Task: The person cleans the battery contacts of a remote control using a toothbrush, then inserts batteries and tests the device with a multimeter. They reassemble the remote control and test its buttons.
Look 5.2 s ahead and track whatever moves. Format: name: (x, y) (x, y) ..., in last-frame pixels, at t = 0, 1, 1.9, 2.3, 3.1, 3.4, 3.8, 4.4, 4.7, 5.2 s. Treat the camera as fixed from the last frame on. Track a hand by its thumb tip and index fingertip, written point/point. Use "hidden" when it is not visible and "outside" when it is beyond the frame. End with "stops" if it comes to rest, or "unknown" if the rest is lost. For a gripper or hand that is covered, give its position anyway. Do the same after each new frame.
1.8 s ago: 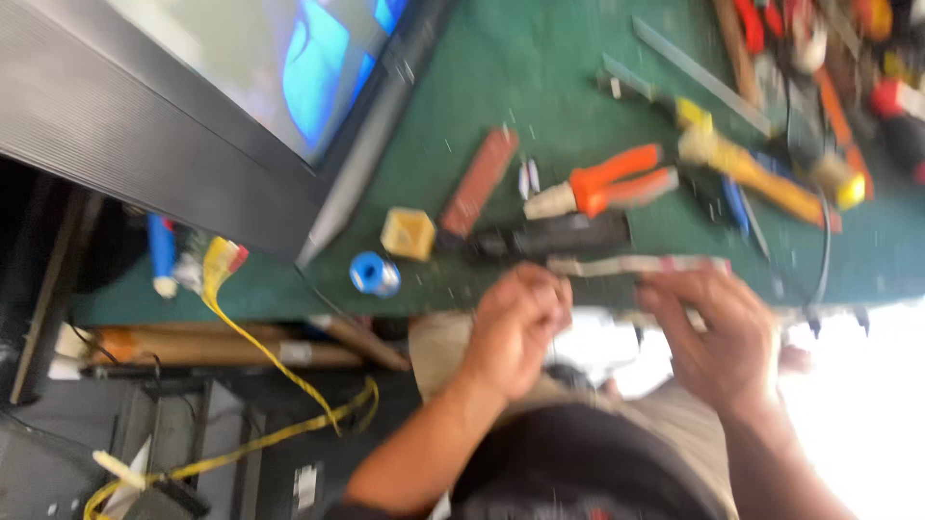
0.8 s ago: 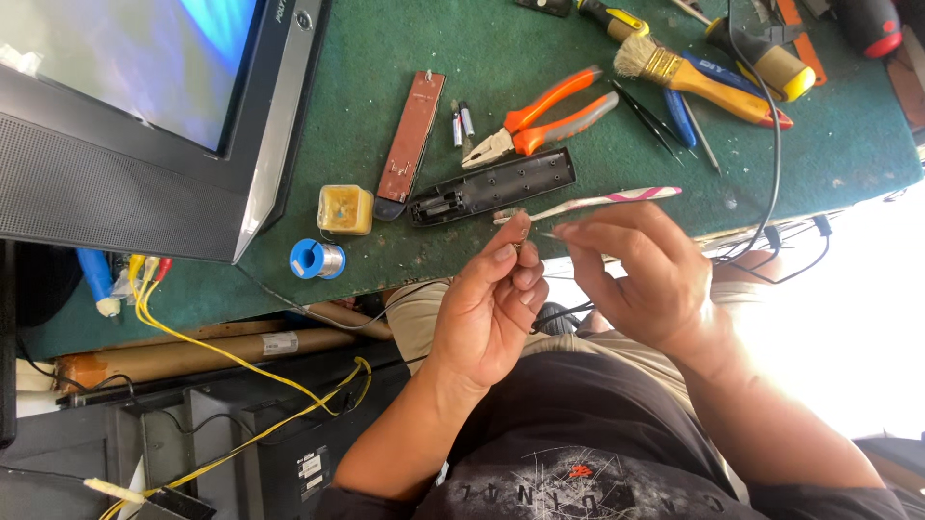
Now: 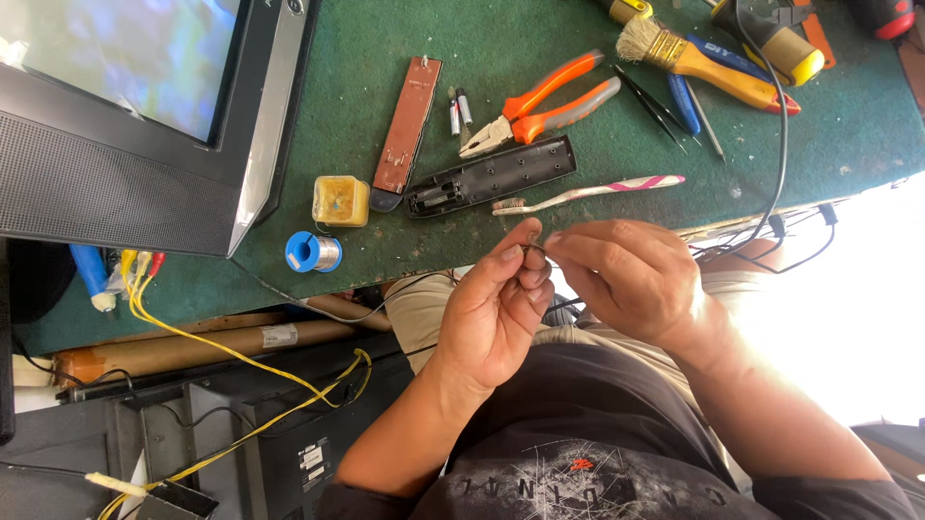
small metal battery spring contact: (526, 250) (542, 240) (533, 245) (537, 246) (545, 247) (544, 244) (543, 250) stops

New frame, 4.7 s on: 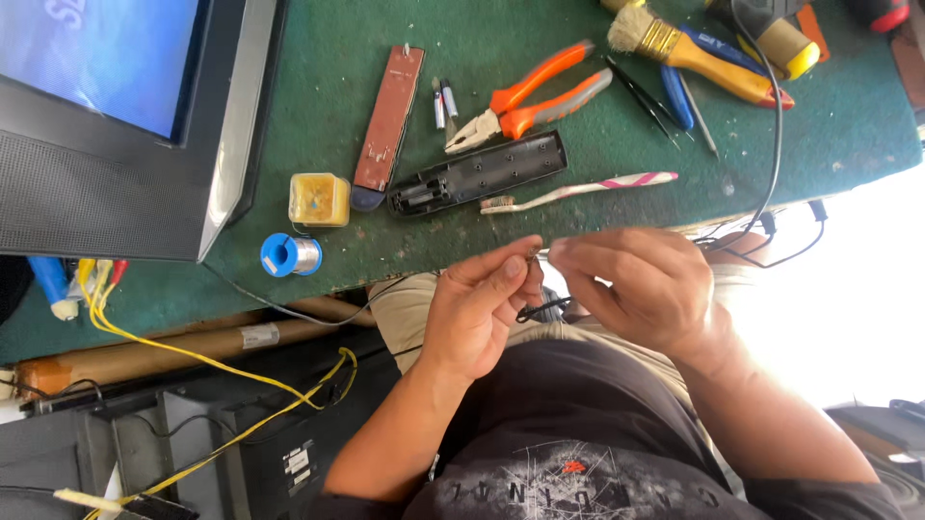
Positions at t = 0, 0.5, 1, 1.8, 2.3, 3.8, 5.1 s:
right hand: (562, 265)/(559, 262) (555, 262)/(555, 262) (557, 247)/(560, 249) (555, 253)/(555, 255) (559, 253)/(559, 258) (559, 255)/(557, 254) (574, 244)/(569, 248)

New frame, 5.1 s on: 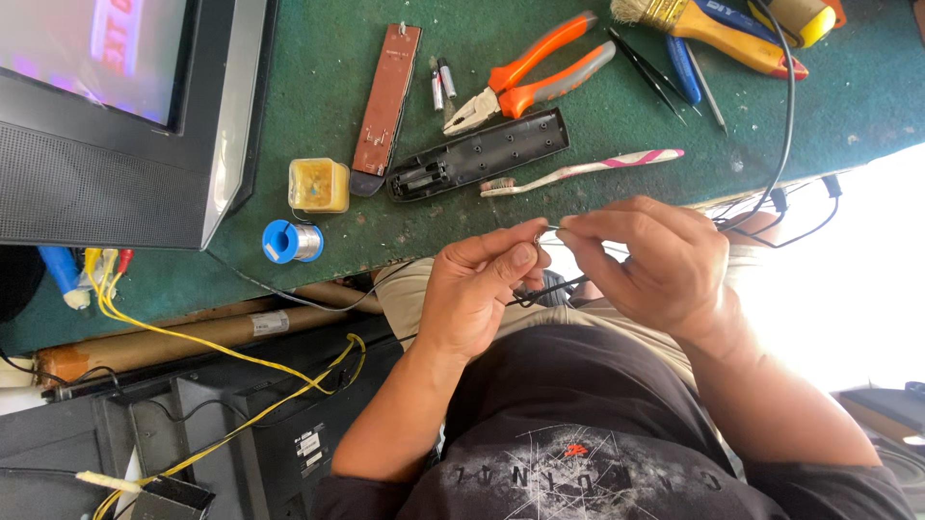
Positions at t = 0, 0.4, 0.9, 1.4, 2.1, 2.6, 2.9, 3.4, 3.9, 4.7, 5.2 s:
small metal battery spring contact: (541, 234) (544, 240) (546, 237) (548, 240) (547, 235) (547, 236) (549, 233) (552, 241) (552, 237) (531, 218) (523, 209)
thin metal scraping blade: (556, 228) (554, 236) (557, 234) (555, 238) (560, 232) (560, 233) (570, 225) (567, 234) (563, 232) (562, 223) (540, 213)
left hand: (530, 256)/(533, 225) (532, 254)/(535, 225) (539, 255)/(540, 224) (542, 249)/(548, 219) (529, 248)/(546, 223) (532, 250)/(540, 221) (546, 258)/(543, 221) (565, 268)/(549, 229) (567, 261)/(551, 223) (540, 216)/(532, 196) (526, 222)/(514, 204)
right hand: (572, 226)/(567, 230) (563, 247)/(564, 246) (570, 243)/(570, 243) (570, 246)/(570, 240) (571, 228)/(581, 232) (577, 239)/(578, 235) (588, 226)/(583, 230) (581, 233)/(579, 237) (574, 235)/(577, 234) (571, 213)/(574, 213) (549, 208)/(553, 205)

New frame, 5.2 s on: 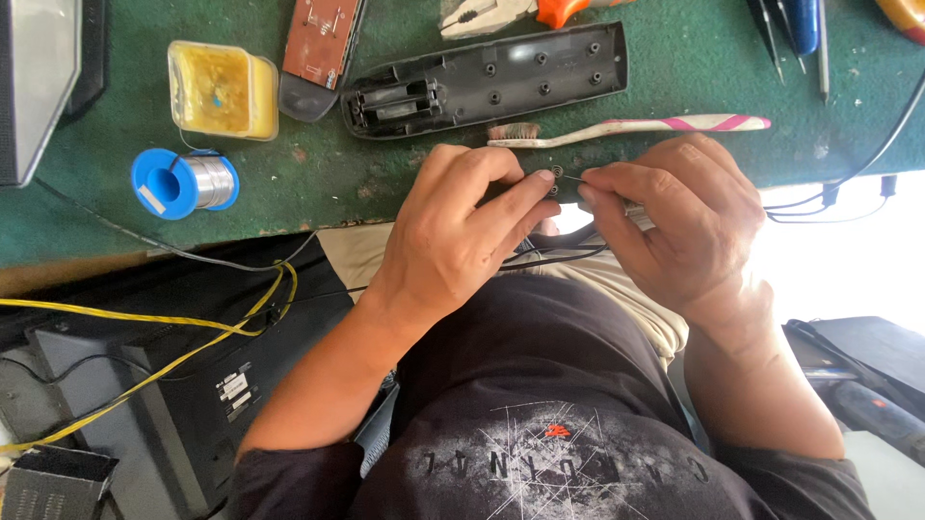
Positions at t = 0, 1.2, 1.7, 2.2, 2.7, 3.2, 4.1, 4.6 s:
left hand: (554, 195)/(548, 172) (551, 183)/(547, 182) (553, 184)/(550, 181) (552, 181)/(548, 184) (557, 183)/(552, 183) (558, 207)/(550, 194) (553, 203)/(554, 203) (551, 203)/(551, 203)

